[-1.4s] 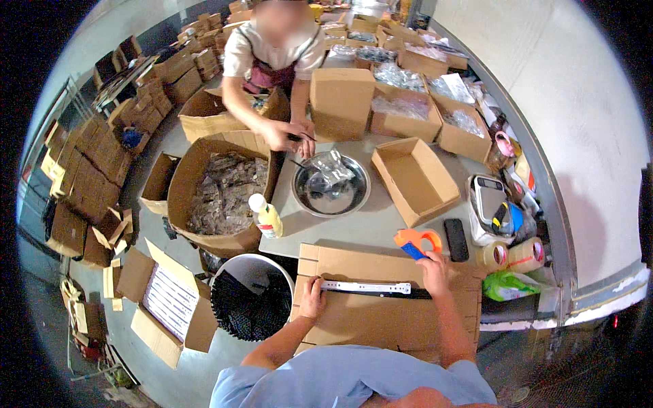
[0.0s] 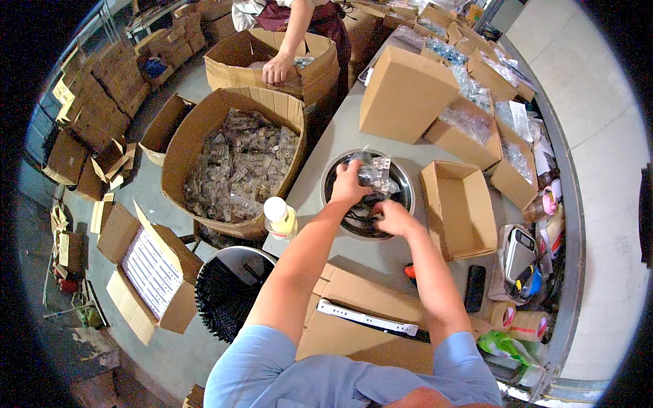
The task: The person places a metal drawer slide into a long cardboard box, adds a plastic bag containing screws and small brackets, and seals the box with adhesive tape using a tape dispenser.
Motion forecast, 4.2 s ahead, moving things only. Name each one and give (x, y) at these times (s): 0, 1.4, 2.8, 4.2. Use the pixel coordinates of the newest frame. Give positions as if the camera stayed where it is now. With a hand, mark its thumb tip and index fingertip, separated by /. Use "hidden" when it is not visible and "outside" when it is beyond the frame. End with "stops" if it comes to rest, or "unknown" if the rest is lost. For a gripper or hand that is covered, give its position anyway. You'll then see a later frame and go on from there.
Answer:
clear bag of dark fittings: (371, 175) (388, 332) (386, 337) (418, 338)
clear bag of metal hinges: hidden (374, 372) (359, 367) (380, 364)
left hand: (371, 194)/(363, 164) (378, 355)/(382, 334) (378, 336)/(376, 331) (387, 344)/(384, 346)
right hand: (380, 221)/(377, 209) (405, 353)/(407, 351) (372, 371)/(371, 367) (431, 346)/(442, 345)

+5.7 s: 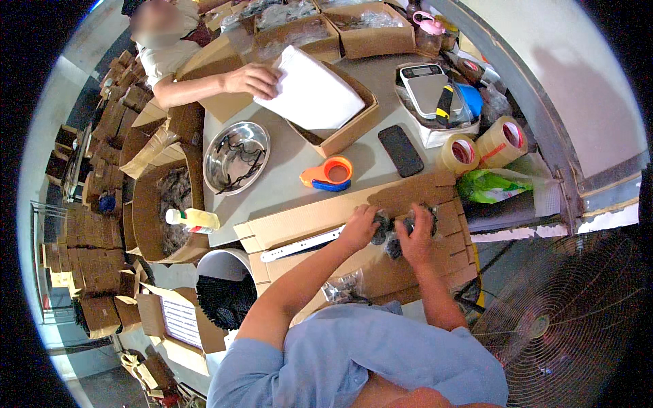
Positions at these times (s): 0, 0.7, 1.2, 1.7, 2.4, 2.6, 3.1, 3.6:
bunch of black curved handles: (238, 163) (238, 163) (238, 163) (238, 163) (262, 164) (252, 151) (336, 267) (344, 283)
clear bag of dark fittings: (386, 231) (366, 250) (377, 232) (379, 237) (399, 233) (398, 235) (382, 238) (382, 238)
clear bag of metal hinges: (345, 289) (345, 289) (350, 286) (355, 271) (355, 271) (355, 271) hidden hidden
left hand: (375, 227)/(377, 209) (356, 233)/(359, 233) (357, 288)/(363, 270) (274, 183)/(270, 165) (252, 171)/(253, 162) (251, 166)/(252, 161) (344, 271)/(351, 268) (343, 283)/(344, 272)
right hand: (397, 225)/(416, 203) (359, 254)/(368, 235) (379, 226)/(387, 218) (367, 220)/(375, 208) (351, 224)/(354, 214) (349, 228)/(352, 219) (341, 249)/(335, 257) (358, 259)/(351, 262)

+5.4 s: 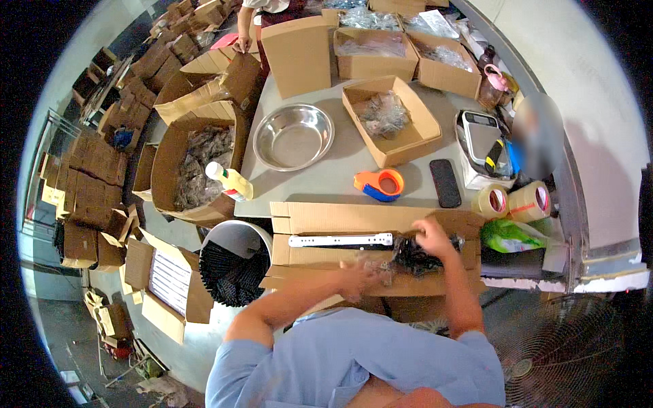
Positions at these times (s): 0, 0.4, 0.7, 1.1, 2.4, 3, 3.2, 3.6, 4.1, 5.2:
long cardboard box: (375, 255) (366, 257) (366, 258) (357, 259) (360, 265) (360, 265) (360, 265) (360, 265) (371, 269) (378, 262)
shallow cardboard tray: (391, 120) (390, 119) (397, 114) (378, 165) (408, 108) (404, 121) stops
clear bag of metal hinges: (375, 269) (388, 275) (389, 279) (380, 283) hidden hidden hidden hidden hidden hidden
plastic bag of screws and brackets: (383, 113) (383, 113) (390, 104) (395, 192) (346, 259) (353, 259) (344, 258) (339, 257) (359, 258) (359, 258)
left hand: (354, 296)/(389, 273) (379, 293)/(386, 272) (380, 292)/(386, 281) (375, 292)/(380, 276) (382, 278)/(382, 249) (331, 265)/(322, 257) (320, 264)/(315, 259) (341, 262)/(326, 243) (330, 306)/(347, 279) (363, 259)/(367, 233)
right hand: (418, 236)/(415, 225) (411, 138)/(406, 144) (426, 149)/(421, 147) (438, 217)/(439, 199) (438, 155)/(450, 143) (410, 178)/(421, 168) (376, 247)/(378, 233) (369, 263)/(366, 254) (400, 221)/(414, 202) (402, 282)/(404, 242)

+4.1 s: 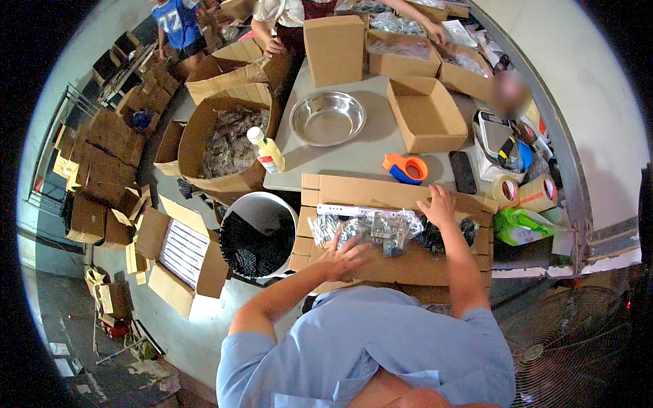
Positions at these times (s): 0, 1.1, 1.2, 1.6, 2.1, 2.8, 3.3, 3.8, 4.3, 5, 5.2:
orange and blue tape dispenser: (405, 168) (405, 168) (405, 168) (405, 168) (405, 168) (405, 168) (403, 168) (469, 217) (459, 267) (449, 300) (428, 297)
long cardboard box: (393, 243) (400, 236) (400, 236) (403, 236) (404, 234) (405, 228) (399, 225) (398, 226) stops
left hand: (348, 283)/(367, 255) (383, 236)/(388, 212) (383, 226)/(384, 204) (396, 229)/(401, 208) (385, 237)/(390, 211) (384, 252)/(399, 218) (418, 255)/(431, 238) (437, 257)/(449, 238) (433, 258)/(446, 238) (453, 257)/(464, 231) (440, 259)/(458, 234)
right hand: (418, 203)/(432, 186) (419, 262)/(422, 222) (419, 262)/(423, 223) (420, 260)/(426, 226) (420, 258)/(427, 224) (416, 256)/(419, 215) (401, 190)/(399, 176) (472, 212)/(467, 204) (459, 268)/(459, 250) (450, 302)/(452, 284) (431, 299)/(432, 283)

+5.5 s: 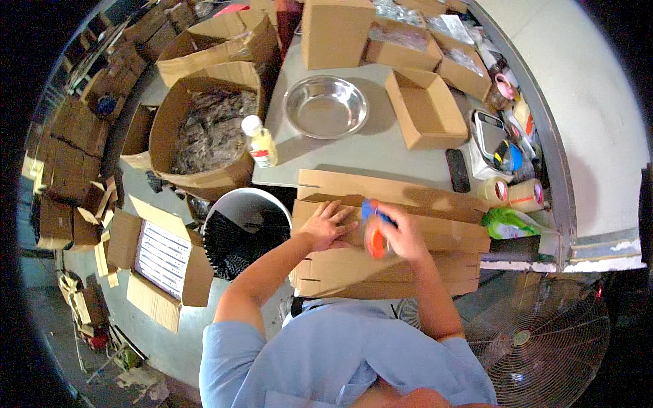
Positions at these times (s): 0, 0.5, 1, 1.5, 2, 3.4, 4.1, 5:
orange and blue tape dispenser: (375, 227) (359, 260) (368, 295) (415, 217) (416, 245) (393, 220) (322, 222) (335, 222)
long cardboard box: (393, 226) (380, 228) (392, 227) (386, 222) (377, 232) (382, 229) (381, 228) (392, 229)
left hand: (346, 245)/(359, 225) (345, 242)/(351, 225) (359, 239)/(369, 210) (363, 237)/(371, 204) (329, 215)/(302, 218) (322, 214)/(312, 208) (307, 206)/(313, 204) (317, 216)/(315, 219)
right hand: (377, 229)/(373, 216) (361, 253)/(361, 238) (367, 284)/(364, 274) (398, 248)/(395, 227) (312, 208)/(302, 203) (387, 237)/(395, 225) (346, 229)/(335, 206) (358, 229)/(338, 214)

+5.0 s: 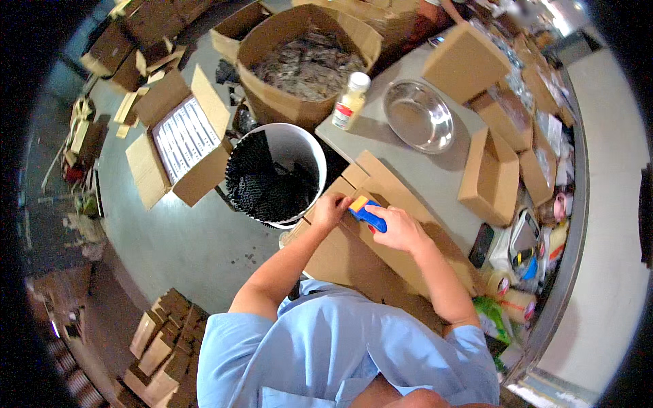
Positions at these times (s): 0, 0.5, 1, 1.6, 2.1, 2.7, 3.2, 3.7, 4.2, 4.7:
orange and blue tape dispenser: (368, 214) (439, 281) (419, 300) (419, 300) (419, 300) (393, 293) (456, 318) (437, 307) (439, 323) (439, 323)
long cardboard box: (403, 255) (408, 257) (388, 278) (391, 282) (395, 287) (364, 268) (357, 275) (367, 276) (362, 271) (354, 260)
left hand: (350, 199)/(345, 200) (370, 230)/(384, 211) (350, 268)/(367, 249) (425, 294)/(437, 287) (429, 297)/(429, 282) (418, 298)/(412, 296) (418, 295)/(409, 291) (410, 317)/(415, 306) (345, 275)/(360, 253) (269, 203)/(265, 199)
right hand: (380, 234)/(372, 209) (436, 298)/(436, 277) (426, 317)/(446, 320) (420, 295)/(436, 302) (431, 301)/(430, 300) (381, 299)/(381, 282) (456, 321)/(457, 317) (435, 303)/(440, 309) (421, 315)/(435, 314) (424, 294)/(420, 293)

